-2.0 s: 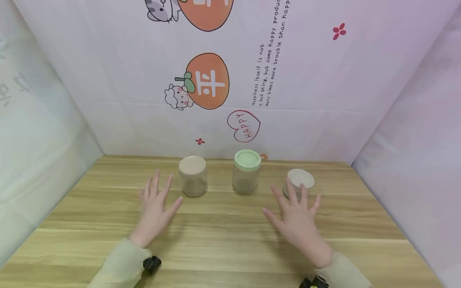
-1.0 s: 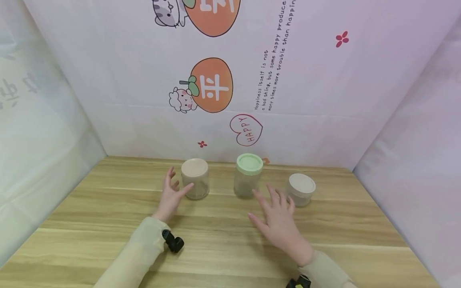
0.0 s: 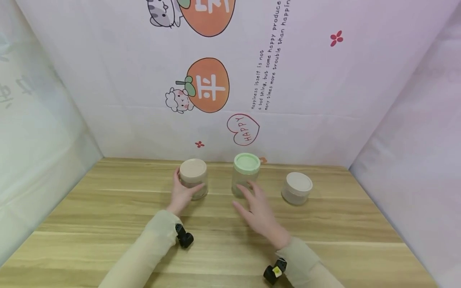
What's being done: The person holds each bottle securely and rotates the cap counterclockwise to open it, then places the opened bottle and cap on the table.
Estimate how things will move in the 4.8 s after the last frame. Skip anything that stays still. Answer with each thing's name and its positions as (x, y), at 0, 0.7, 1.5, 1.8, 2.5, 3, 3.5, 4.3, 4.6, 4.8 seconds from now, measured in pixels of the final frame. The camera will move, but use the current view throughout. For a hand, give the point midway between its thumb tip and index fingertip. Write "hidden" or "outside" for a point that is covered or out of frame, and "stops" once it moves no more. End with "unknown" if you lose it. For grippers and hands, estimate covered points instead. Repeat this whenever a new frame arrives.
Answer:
clear plastic jar: (194, 184) (198, 191) (206, 202) (210, 206) (217, 211) (217, 212) stops
beige screw lid: (193, 168) (197, 176) (211, 193) (218, 200) (227, 209) (229, 210) stops
left hand: (197, 175) (200, 181) (212, 197) (218, 205) (229, 212) (230, 212) (225, 214) stops
right hand: (239, 194) (230, 195) (224, 194) (223, 196) (225, 200) (228, 206) (226, 206) (227, 212) stops

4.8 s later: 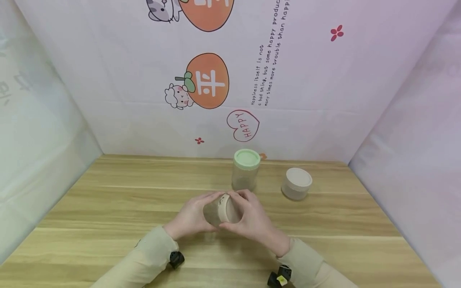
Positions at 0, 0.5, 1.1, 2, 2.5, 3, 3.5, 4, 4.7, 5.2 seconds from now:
right hand: (228, 209) (227, 211) (228, 216) (231, 223) (231, 223) (235, 207) (234, 209) (234, 211) (233, 213) (233, 217)

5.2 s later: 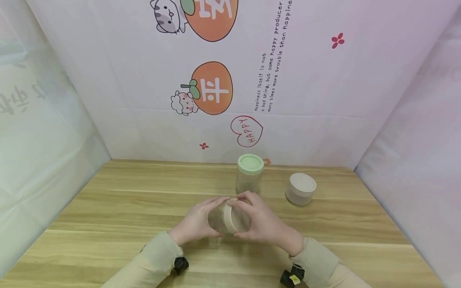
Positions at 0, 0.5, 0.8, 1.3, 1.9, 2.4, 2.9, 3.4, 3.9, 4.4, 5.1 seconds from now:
right hand: (235, 220) (238, 225) (236, 217) (241, 203) (239, 210) (238, 215) (238, 220) (240, 225) (242, 208) (243, 204) (238, 210)

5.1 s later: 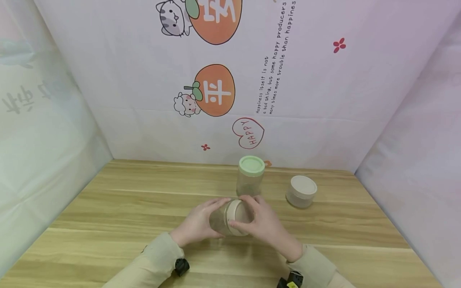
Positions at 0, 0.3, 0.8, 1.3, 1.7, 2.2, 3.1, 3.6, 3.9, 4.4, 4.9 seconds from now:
clear plastic jar: (220, 218) (221, 218) (221, 217) (220, 217) (220, 217) (220, 216) (220, 214) (222, 213) (224, 212) (222, 212) (209, 213)
beige screw lid: (239, 218) (240, 217) (240, 217) (240, 217) (239, 217) (240, 217) (243, 218) (246, 219) (248, 220) (250, 219) (247, 222)
left hand: (232, 218) (232, 218) (232, 219) (231, 218) (231, 217) (231, 217) (228, 214) (228, 213) (227, 213) (226, 212) (211, 213)
right hand: (239, 211) (238, 213) (239, 217) (237, 220) (238, 222) (238, 225) (242, 222) (245, 222) (250, 222) (255, 225) (251, 230)

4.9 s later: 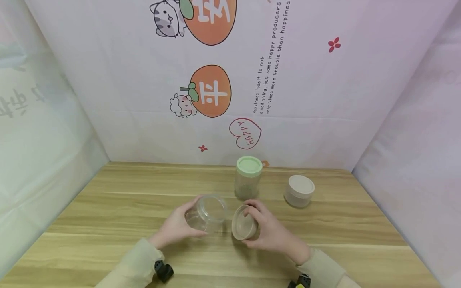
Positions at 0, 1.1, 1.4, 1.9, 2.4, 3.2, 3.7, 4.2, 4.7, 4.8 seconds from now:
clear plastic jar: (206, 214) (160, 217) (158, 216) (157, 217) (158, 217) (157, 216) (157, 217) (159, 215) (167, 194) (170, 190)
beige screw lid: (245, 222) (219, 227) (214, 223) (208, 221) (204, 218) (195, 220) stops
left hand: (209, 215) (163, 213) (160, 213) (160, 213) (160, 213) (159, 214) (159, 213) (159, 212) (168, 191) (172, 187)
right hand: (248, 231) (218, 232) (214, 228) (209, 226) (204, 223) (195, 225) (197, 217) (210, 216) (228, 216) (231, 216)

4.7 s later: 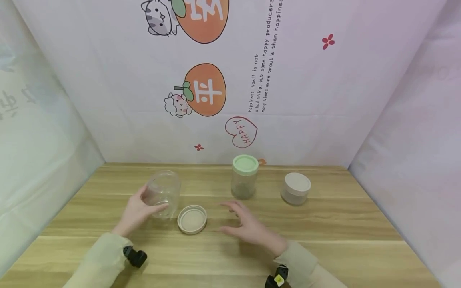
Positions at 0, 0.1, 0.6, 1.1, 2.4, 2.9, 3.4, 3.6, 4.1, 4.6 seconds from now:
clear plastic jar: (163, 194) (166, 191) (182, 185) (189, 182) (196, 183) stops
left hand: (163, 191) (168, 187) (183, 180) (191, 177) (198, 178) (197, 178) (197, 180) (197, 180) (188, 176) (180, 181)
right hand: (224, 216) (227, 215) (245, 211) (255, 211) (258, 210) (260, 199) (259, 195) (258, 194) (257, 191) (257, 185)

